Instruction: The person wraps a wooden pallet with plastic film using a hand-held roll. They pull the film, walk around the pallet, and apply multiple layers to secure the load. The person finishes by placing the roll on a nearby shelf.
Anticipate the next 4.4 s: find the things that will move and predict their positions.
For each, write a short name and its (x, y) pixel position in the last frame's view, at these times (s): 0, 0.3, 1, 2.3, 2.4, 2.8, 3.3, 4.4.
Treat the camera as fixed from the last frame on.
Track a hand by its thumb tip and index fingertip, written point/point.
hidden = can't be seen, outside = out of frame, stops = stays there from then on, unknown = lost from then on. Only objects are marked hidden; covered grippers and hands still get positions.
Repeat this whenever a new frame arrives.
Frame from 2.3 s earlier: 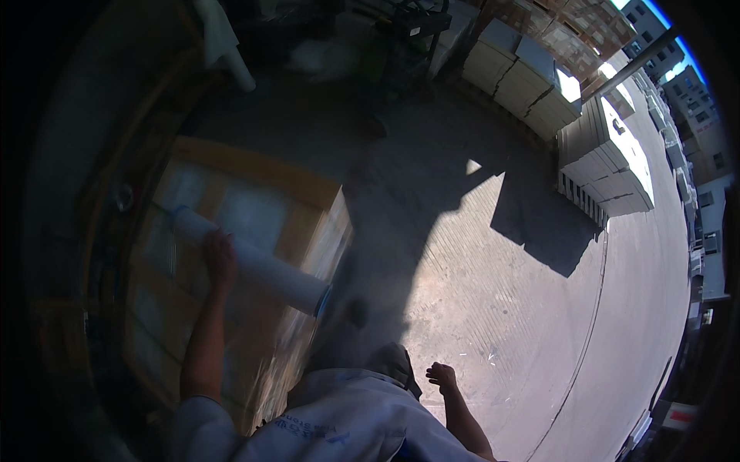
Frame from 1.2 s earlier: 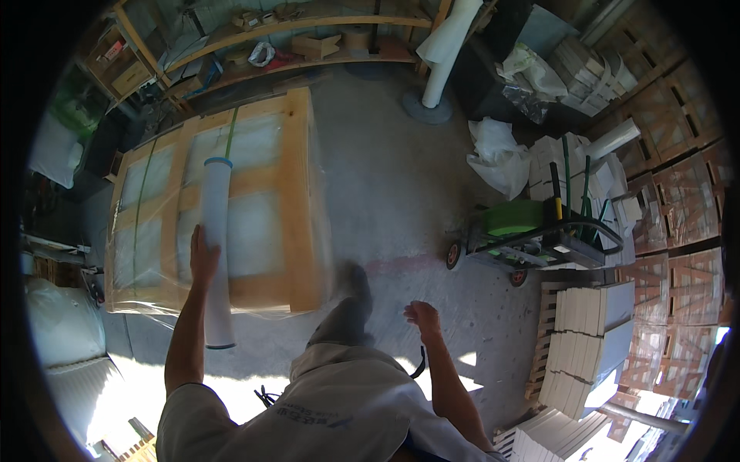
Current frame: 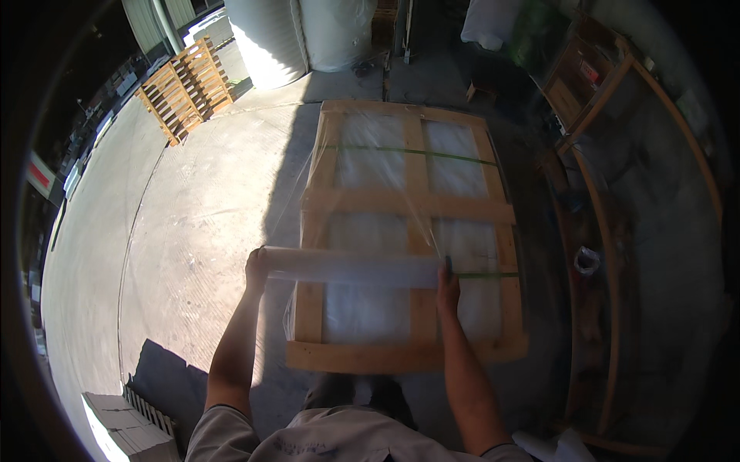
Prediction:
roll of clear stretch film with blue end caps: (353, 269) (351, 268) (348, 372) (361, 366) (360, 366) hidden hidden (377, 354)
left hand: (261, 250)/(260, 249) (257, 246)/(264, 253) (248, 344)/(253, 351) (319, 354)/(308, 356) (314, 355)/(305, 354) (307, 354)/(300, 354) (304, 361)/(298, 361) (283, 307)/(283, 313)
right hand: (444, 265)/(447, 266) (446, 259)/(446, 269) (454, 361)/(452, 360) (333, 385)/(330, 370) (315, 374)/(312, 361) (415, 374)/(415, 365) (429, 366)/(430, 367) (472, 348)/(473, 345)

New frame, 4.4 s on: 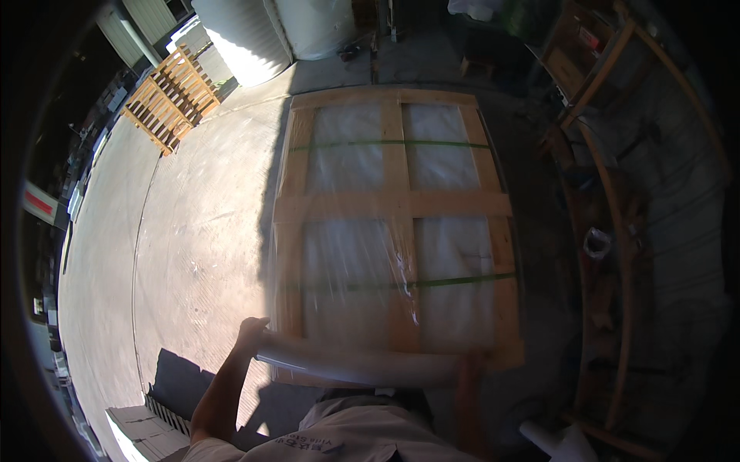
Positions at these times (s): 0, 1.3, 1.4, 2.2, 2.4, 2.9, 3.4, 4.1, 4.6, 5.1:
roll of clear stretch film with blue end caps: (361, 365) (386, 167) (387, 166) (398, 165) (408, 168) (407, 176) (411, 173) (409, 198) (402, 165) (402, 151)
left hand: (266, 322)/(267, 327) (288, 341)/(287, 344) (284, 343)/(285, 345) (286, 345)/(302, 353) (256, 332)/(268, 342) (212, 299)/(219, 308) (218, 197)/(224, 206) (261, 91)/(261, 99) (335, 80)/(331, 91) (403, 117)/(400, 127)
right hand: (464, 356)/(466, 350) (381, 155)/(399, 149) (382, 155)/(399, 149) (397, 152)/(415, 149) (412, 160)/(425, 161) (414, 166)/(423, 167) (422, 148)/(437, 155) (423, 183)/(422, 213) (406, 153)/(404, 179) (395, 144)/(395, 161)

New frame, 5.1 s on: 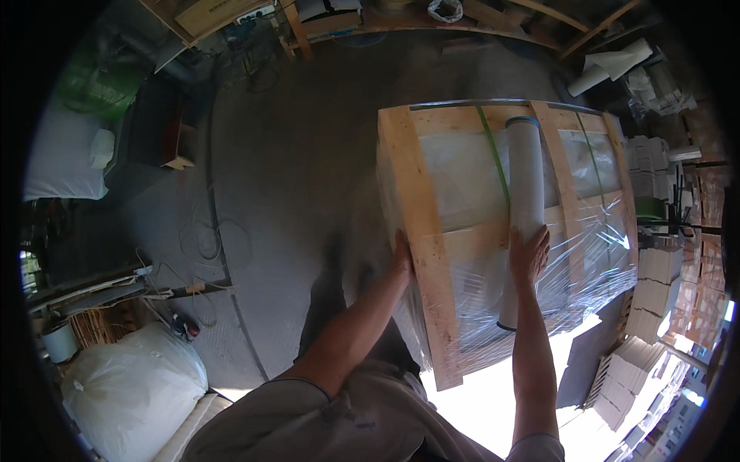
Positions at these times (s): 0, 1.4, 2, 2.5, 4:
roll of clear stretch film with blue end caps: (526, 219) (480, 223) (326, 208) (321, 213) hidden
left hand: (406, 228)/(427, 230) (483, 114)/(476, 121) (335, 107)/(330, 108) (327, 142)/(328, 139) (367, 136)/(365, 125)
right hand: (516, 229)/(548, 226) (486, 346)/(474, 337) (344, 319)/(340, 312) (333, 292)/(329, 292) (394, 285)/(394, 288)

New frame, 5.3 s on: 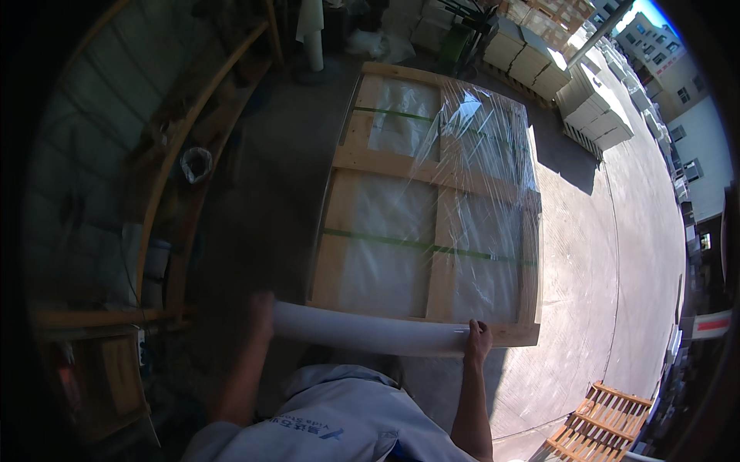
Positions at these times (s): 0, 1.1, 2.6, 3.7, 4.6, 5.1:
roll of clear stretch film with blue end caps: (370, 333) (399, 111) (393, 109) (400, 126) (395, 117) (394, 120)
left hand: (270, 293)/(268, 295) (340, 79)/(329, 82) (397, 110)/(391, 98) (391, 132)/(395, 121) (458, 112)/(459, 116) (472, 131)/(463, 137)
right hand: (473, 319)/(478, 320) (461, 107)/(473, 112) (388, 317)/(411, 326) (326, 144)/(330, 155) (317, 120)/(311, 127) (310, 119)/(308, 125)

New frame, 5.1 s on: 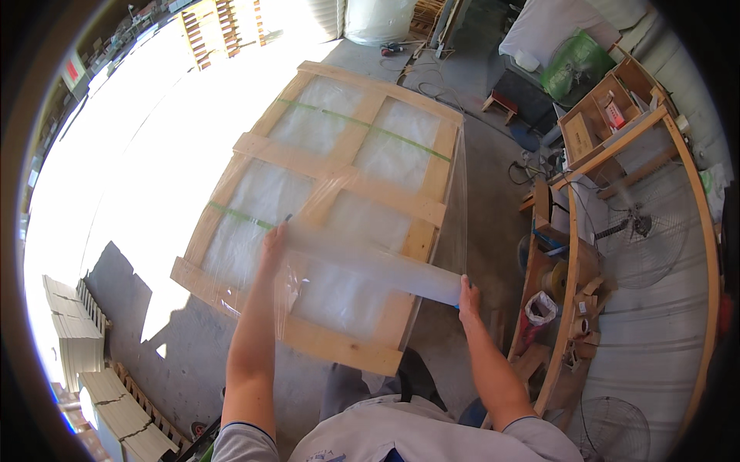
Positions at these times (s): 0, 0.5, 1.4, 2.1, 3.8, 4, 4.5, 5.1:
roll of clear stretch film with blue end caps: (372, 264) (380, 251) (323, 387) (324, 358) (325, 388) (328, 391) (343, 349) (393, 205)
left hand: (283, 222)/(290, 231) (277, 186)/(276, 195) (243, 343)/(241, 348) (283, 338)/(271, 336) (260, 348)/(254, 353) (250, 346)/(246, 352) (252, 285)/(248, 291) (321, 141)/(309, 151)
right hand: (466, 276)/(462, 284) (483, 271)/(475, 280) (402, 398)/(404, 400) (380, 375)/(394, 374) (407, 391)/(402, 391) (413, 396)/(415, 390) (443, 356)/(445, 353) (490, 222)/(484, 227)

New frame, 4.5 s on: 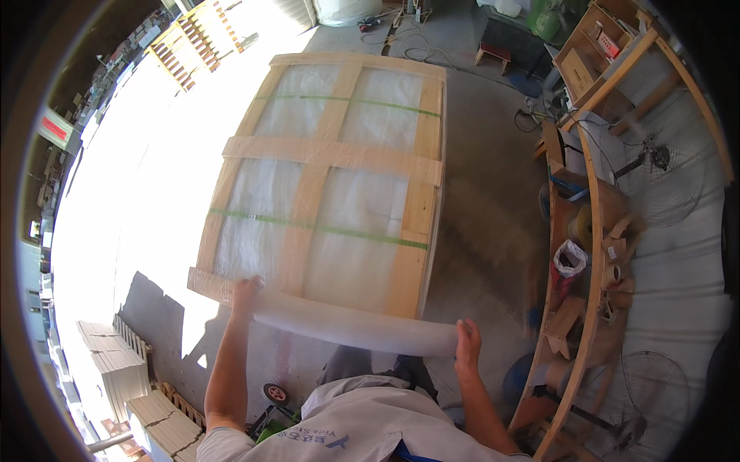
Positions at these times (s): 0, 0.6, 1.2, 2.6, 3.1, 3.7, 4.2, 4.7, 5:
roll of clear stretch film with blue end caps: (356, 327) (386, 172) (401, 115) (399, 114) (390, 111) (398, 112) (403, 92) (410, 79) (418, 83)
left hand: (260, 279)/(259, 285) (302, 126)/(294, 139) (397, 105)/(388, 99) (396, 100)/(385, 103) (396, 99)/(390, 98) (327, 247)/(302, 235) (391, 355)/(382, 360) (353, 323)/(367, 315) (273, 312)/(286, 294)
right hand: (462, 322)/(466, 319) (492, 172)/(488, 178) (464, 136)/(475, 138) (438, 236)/(444, 233) (415, 99)/(419, 103) (418, 95)/(426, 104) (421, 81)/(434, 86) (420, 70)/(433, 73) (433, 77)/(444, 82)

